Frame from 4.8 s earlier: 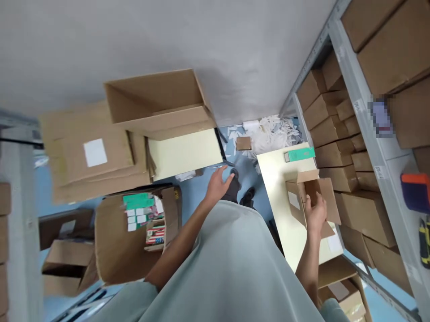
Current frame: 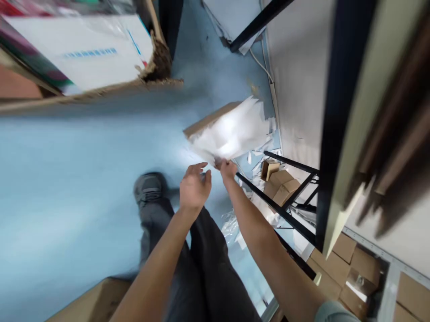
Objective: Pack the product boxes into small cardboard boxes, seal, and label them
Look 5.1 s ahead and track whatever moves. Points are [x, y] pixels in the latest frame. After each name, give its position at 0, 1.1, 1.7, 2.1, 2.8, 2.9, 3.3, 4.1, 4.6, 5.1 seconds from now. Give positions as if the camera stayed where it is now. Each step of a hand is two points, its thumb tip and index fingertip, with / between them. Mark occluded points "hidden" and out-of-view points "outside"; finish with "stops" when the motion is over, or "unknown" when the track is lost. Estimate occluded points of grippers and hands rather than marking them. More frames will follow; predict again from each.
cardboard box of foam sheets: [225, 130] outside [401, 217] [401, 197] [405, 188] stops
stack of white foam sheets: [232, 132] outside [403, 214] [405, 194] [410, 186] stops
right hand: [224, 164]/[221, 168] outside [407, 222]/[396, 216] [412, 209]/[401, 201] outside outside outside outside [415, 305]/[400, 306] [422, 280]/[415, 281]

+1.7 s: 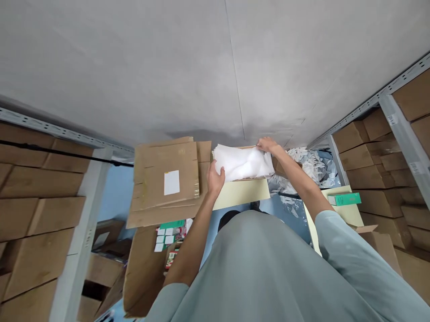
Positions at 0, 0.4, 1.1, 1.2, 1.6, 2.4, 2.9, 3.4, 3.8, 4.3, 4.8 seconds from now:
small cardboard box with flaps: [375, 241] [375, 241] [375, 241] [375, 241] [375, 241] [339, 224] [241, 191] [229, 185] stops
cardboard box of foam sheets: [243, 165] [234, 161] [232, 154] stops
stack of white foam sheets: [243, 162] [234, 156] [232, 150] stops
left hand: [222, 167]/[217, 159] [216, 161]/[211, 151] [285, 196]/[288, 191] [301, 208]/[303, 204] [359, 232]/[361, 225] [307, 205]/[309, 199] [215, 203]/[216, 197] [206, 193]/[207, 186] [213, 167]/[212, 158] [226, 160]/[226, 159] [224, 162]/[227, 161]
right hand: [259, 149]/[259, 149] [251, 144]/[251, 142] [324, 235]/[324, 229] [342, 258]/[342, 253] [381, 299]/[380, 303] [366, 257]/[360, 258] [271, 191]/[274, 195] [262, 181]/[263, 183] [253, 151]/[256, 149] [247, 159]/[246, 151] [236, 162]/[232, 152]

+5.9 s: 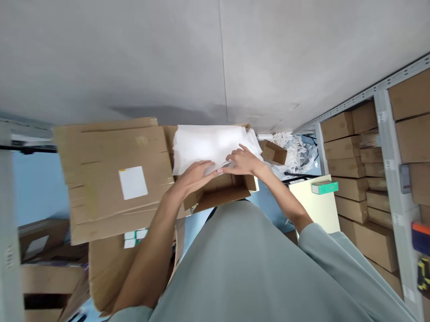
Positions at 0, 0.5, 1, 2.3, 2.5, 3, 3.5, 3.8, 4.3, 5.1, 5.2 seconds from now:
stack of white foam sheets: [215, 148] [217, 147] [217, 145] [204, 162] [199, 162] [213, 150] [211, 149] [208, 154] stops
white foam sheet: hidden hidden hidden hidden hidden hidden hidden hidden [214, 147] [209, 166] [212, 162]
left hand: [220, 170]/[218, 166] [221, 166]/[217, 157] [202, 164]/[210, 154] [171, 149]/[170, 133] [158, 145]/[163, 134] [195, 135]/[196, 126] [203, 138]/[208, 130] [204, 145]/[204, 131] [200, 155]/[203, 157] [183, 163]/[185, 154] [185, 177]/[191, 164]
right hand: [222, 173]/[225, 161] [234, 155]/[230, 154] [232, 164]/[223, 155] unknown

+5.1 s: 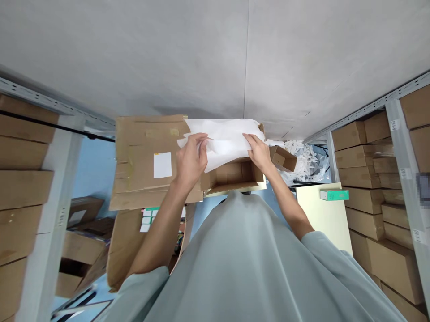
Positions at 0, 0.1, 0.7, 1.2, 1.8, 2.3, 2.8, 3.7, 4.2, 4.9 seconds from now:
small cardboard box with flaps: [232, 177] [232, 177] [232, 177] [232, 177] [232, 177] [232, 177] [232, 177] [242, 198] [309, 228] [340, 239]
white foam sheet: [224, 148] [227, 144] [231, 171] [228, 174] [228, 174] hidden hidden hidden hidden hidden
white foam sheet: hidden hidden hidden hidden [224, 144] [224, 162] [232, 173] [242, 198] [305, 226] [343, 240]
left hand: [204, 143]/[206, 137] [205, 153]/[210, 145] [222, 176]/[228, 171] [216, 168]/[219, 161] [206, 154]/[211, 156] [203, 186]/[215, 180] [230, 181]/[230, 177] [212, 206]/[208, 211] [291, 220]/[287, 221] [332, 221]/[327, 218]
right hand: [251, 149]/[241, 134] [253, 157]/[241, 139] [242, 176]/[240, 175] [235, 162]/[231, 152] [230, 156]/[227, 147] [249, 177]/[241, 175] [230, 176]/[234, 171] [271, 212]/[270, 216] [317, 252]/[314, 257] [350, 267]/[344, 273]

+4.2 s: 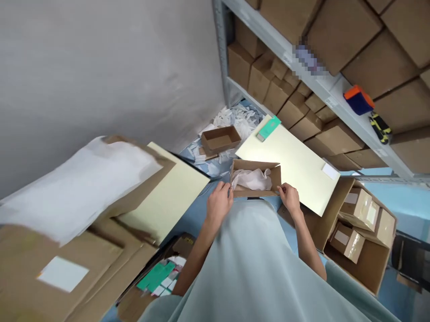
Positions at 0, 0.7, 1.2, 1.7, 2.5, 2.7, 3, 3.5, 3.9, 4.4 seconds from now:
small cardboard box with flaps: [255, 179] [295, 158] [289, 160] [289, 160] [289, 160] [289, 160] [289, 160] [289, 160] [243, 169] [129, 232]
green product box: [269, 128] [269, 128] [271, 127] [279, 116] [289, 160] [288, 161] [292, 159] [292, 160] [243, 170] [113, 248]
white foam sheet: [252, 180] [293, 158] [294, 155] [294, 155] [294, 155] [294, 155] [294, 155] [291, 154] [239, 162] [133, 224]
left hand: [231, 190]/[232, 192] [274, 153]/[270, 154] [274, 139]/[263, 128] [276, 128]/[272, 121] [279, 156]/[283, 154] [280, 156]/[282, 156] [278, 148]/[276, 143] [268, 154]/[265, 158] [214, 183]/[215, 187] [115, 262]/[125, 262]
right hand: [278, 187]/[279, 192] [310, 171]/[309, 179] [324, 172]/[318, 177] [331, 164]/[327, 166] [300, 169]/[300, 161] [300, 168]/[297, 164] [313, 172]/[312, 173] [309, 173]/[307, 178] [270, 168]/[271, 172] [184, 192]/[188, 195]

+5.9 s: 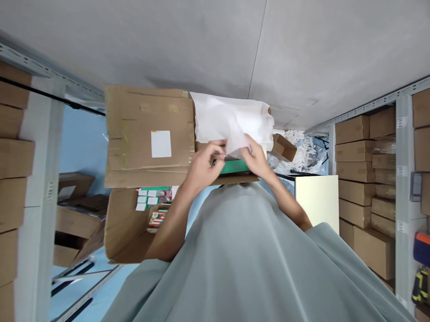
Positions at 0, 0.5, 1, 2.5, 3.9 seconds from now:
white foam sheet: [230, 131] [227, 166] [230, 164] [233, 160] [233, 160]
white foam sheet: hidden hidden hidden [232, 126] [236, 182]
left hand: [222, 155]/[223, 155] [230, 170]/[232, 171] [229, 173]/[229, 169] unknown
right hand: [237, 143]/[230, 136] [237, 170]/[236, 164] [242, 170]/[243, 167] [244, 143]/[241, 144] [238, 181]/[234, 178]

